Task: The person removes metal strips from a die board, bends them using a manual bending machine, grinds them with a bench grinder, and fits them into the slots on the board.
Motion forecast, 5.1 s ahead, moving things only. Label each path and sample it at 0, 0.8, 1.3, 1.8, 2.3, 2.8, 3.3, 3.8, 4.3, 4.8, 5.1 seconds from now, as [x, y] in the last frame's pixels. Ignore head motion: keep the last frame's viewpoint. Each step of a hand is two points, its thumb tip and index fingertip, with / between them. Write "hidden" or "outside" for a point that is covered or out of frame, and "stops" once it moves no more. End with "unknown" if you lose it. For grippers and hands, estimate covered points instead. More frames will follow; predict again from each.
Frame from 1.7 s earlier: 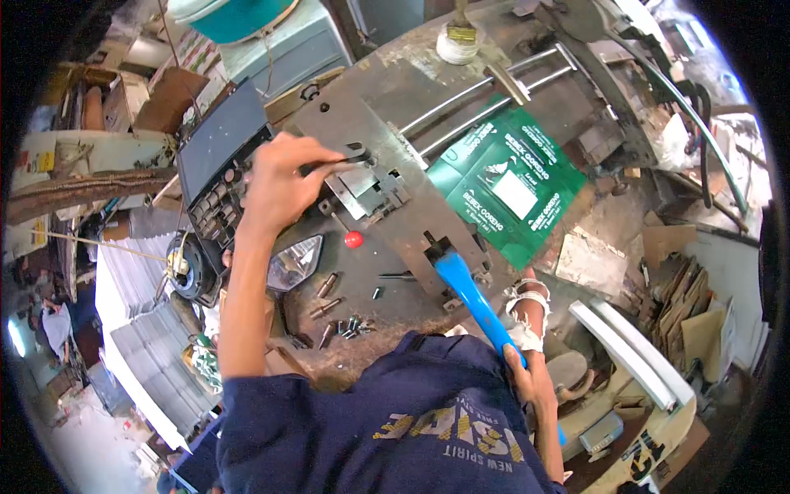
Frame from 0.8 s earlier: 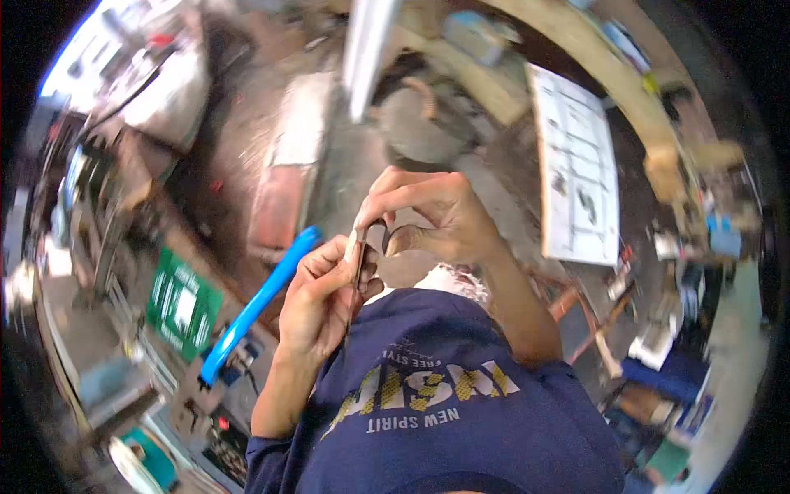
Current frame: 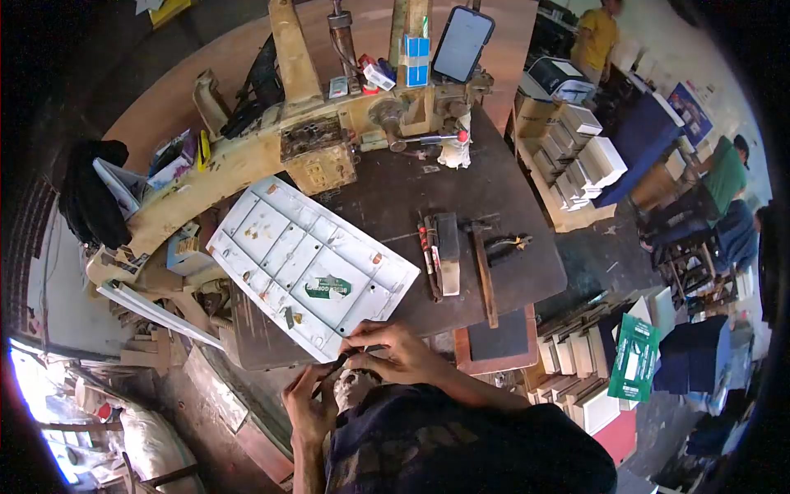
dark metal strip with a U-shaped bend: [333, 368] [300, 360] [307, 346] [308, 345] [308, 343] [307, 343] [307, 344] [309, 343] [309, 342] [281, 350] [296, 338]
small flat metal marking piece: [289, 316] [289, 316] [282, 322] [320, 316] [334, 319] [306, 326] hidden hidden hidden hidden [334, 277]
left hand: [330, 374]/[330, 369] [298, 371]/[296, 363] [303, 361]/[302, 348] [305, 361]/[303, 347] [305, 360]/[304, 347] [305, 359]/[303, 347] [305, 361]/[303, 346] [308, 364]/[305, 349] [304, 363]/[303, 347] [279, 358]/[279, 364] [296, 348]/[292, 346]
right hand: [347, 365]/[341, 348] [345, 321]/[340, 314] [284, 317]/[279, 312] [322, 316]/[319, 311] [331, 321]/[337, 317] [305, 328]/[311, 323] [304, 326]/[307, 321] [298, 329]/[303, 325] [297, 336]/[301, 334] [334, 298]/[337, 293] [336, 277]/[340, 276]

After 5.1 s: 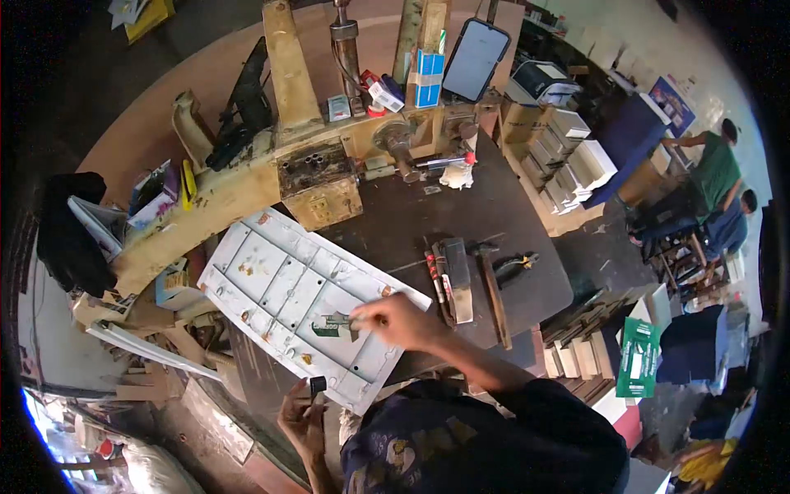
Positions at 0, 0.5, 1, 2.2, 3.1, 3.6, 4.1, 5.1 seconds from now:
dark metal strip with a U-shaped bend: [315, 388] [297, 408] [258, 428] outside hidden outside stops
left hand: [316, 398]/[311, 396] [301, 413]/[301, 417] [241, 434]/[240, 428] outside unknown
right hand: [356, 326]/[359, 323] [458, 111]/[472, 103] [313, 259]/[325, 272] [109, 483]/[102, 483] outside outside unknown

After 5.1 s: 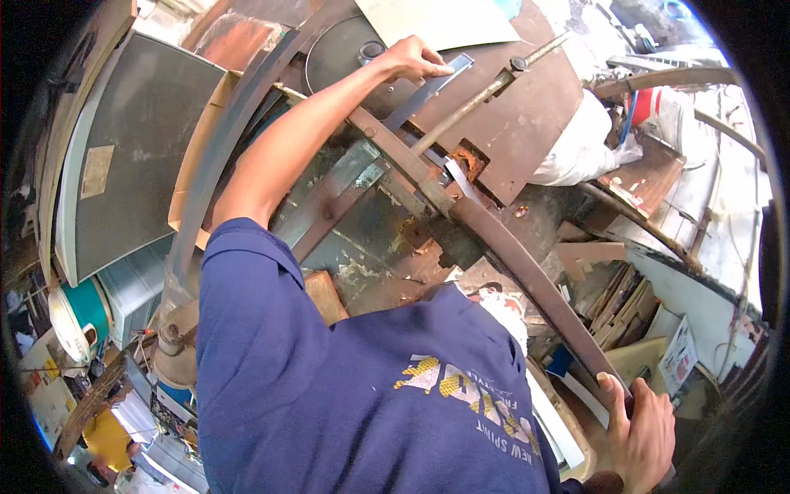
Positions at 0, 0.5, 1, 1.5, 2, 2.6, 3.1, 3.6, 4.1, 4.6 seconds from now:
dark metal strip with a U-shaped bend: [426, 91] [367, 152] [348, 171] [346, 178] [352, 163] [348, 163] [396, 139] [517, 183] [673, 283] [590, 471]
long rusty shear lever: [543, 291] [539, 284] [533, 280] [530, 273] [533, 273] [531, 288] [503, 276] [503, 276] hidden hidden
left hand: [453, 75]/[443, 74] [399, 113]/[394, 121] [342, 167]/[327, 123] [343, 172]/[335, 169] [350, 169]/[343, 175] [349, 171]/[339, 180] [330, 187]/[329, 174] [326, 194]/[316, 175] [621, 281]/[645, 245] [580, 458]/[593, 456]
right hand: [612, 412]/[616, 370] [621, 404]/[614, 365] [603, 411]/[610, 369] [592, 388]/[607, 363] [600, 377]/[612, 363] [582, 362]/[587, 360] [522, 235]/[521, 236] [406, 152]/[411, 137] [632, 285]/[681, 261] [576, 471]/[589, 461]

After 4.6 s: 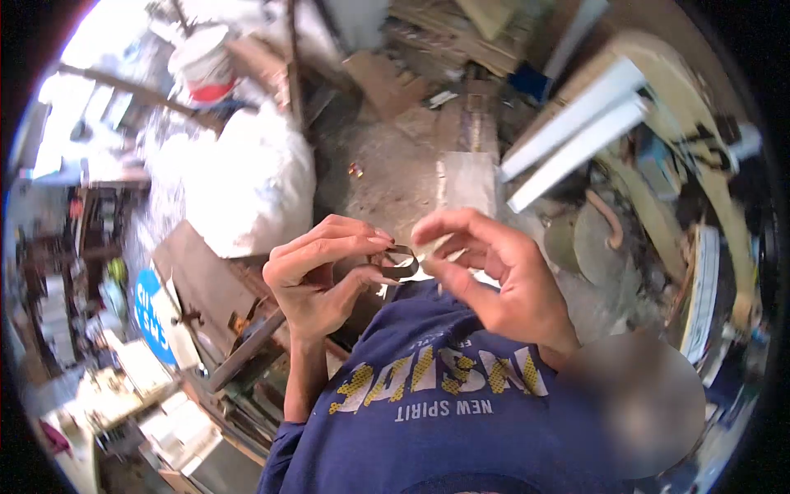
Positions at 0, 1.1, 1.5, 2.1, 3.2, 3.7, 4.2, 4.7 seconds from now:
dark metal strip with a U-shaped bend: [401, 262] hidden hidden outside outside outside stops
left hand: [393, 275]/[380, 243] [682, 420]/[679, 419] [619, 487]/[611, 487] outside/[592, 493] outside outside stops
right hand: [435, 276]/[423, 224] [673, 441]/[669, 440] [626, 485]/[625, 479] outside outside outside stops

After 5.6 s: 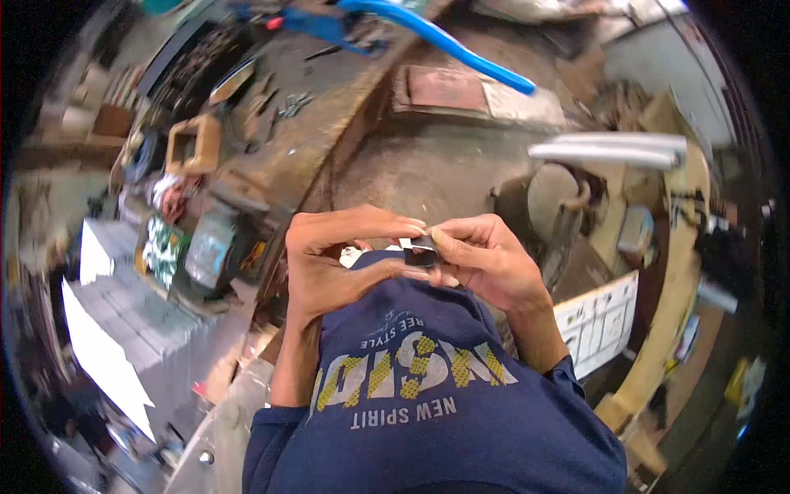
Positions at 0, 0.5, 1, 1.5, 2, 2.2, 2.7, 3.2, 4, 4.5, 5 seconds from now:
dark metal strip with a U-shaped bend: [420, 252] [540, 338] [582, 370] [584, 370] [579, 341] [576, 325] [552, 319] stops
left hand: [409, 263]/[412, 224] [585, 321]/[592, 310] [586, 372]/[593, 367] [583, 379]/[590, 375] [580, 348]/[585, 341] [576, 332]/[580, 326] [553, 319]/[562, 318] [549, 319]/[559, 321] [552, 319]/[570, 316] stops
right hand: [447, 237]/[415, 237] [588, 337]/[610, 325] [581, 386]/[593, 379] [583, 470]/[583, 474] outside outside [527, 417]/[519, 437] [520, 410]/[514, 437] [527, 418]/[511, 440] [511, 429]/[502, 436] [516, 427]/[515, 432]

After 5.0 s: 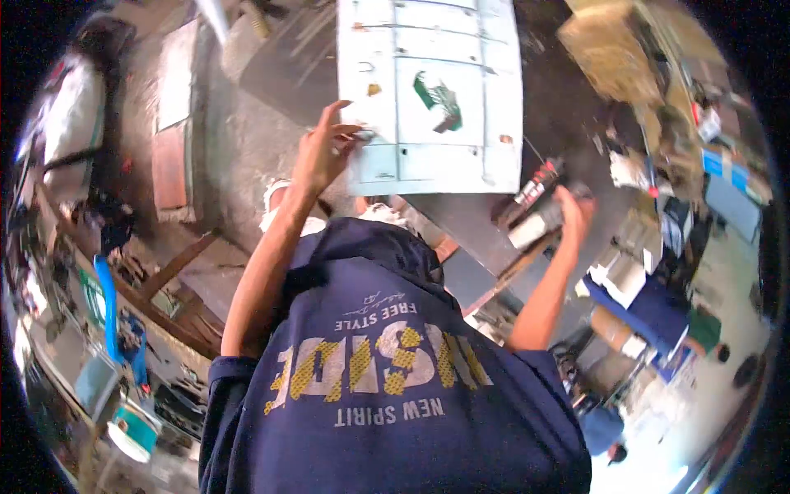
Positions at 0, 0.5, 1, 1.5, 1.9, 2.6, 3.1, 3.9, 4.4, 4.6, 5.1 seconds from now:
white die board: [432, 59] [432, 59] [432, 59] [432, 59] [432, 59] [432, 59] [432, 59] [432, 59] [431, 61] [421, 56] [360, 43]
dark block mallet with pale ends: [546, 219] [453, 132] [382, 114] [382, 121] [368, 131] [367, 113] [391, 99] [394, 109] [496, 124] [568, 171] [577, 208]
left hand: [350, 144]/[348, 104] [349, 144]/[344, 99] [344, 158]/[316, 129] [352, 175]/[346, 179] [351, 172]/[343, 180] [352, 175]/[346, 186] [354, 177]/[346, 184] [351, 180]/[345, 182] [352, 177]/[348, 181] [329, 177]/[329, 182] [272, 183]/[283, 179]
right hand: [558, 190]/[568, 188] [461, 135]/[462, 88] [386, 110]/[377, 83] [376, 134]/[382, 96] [353, 131]/[355, 105] [385, 103]/[369, 77] [390, 107]/[388, 84] [367, 119]/[367, 100] [483, 87]/[486, 101] [549, 135]/[569, 164] [503, 21]/[519, 13]

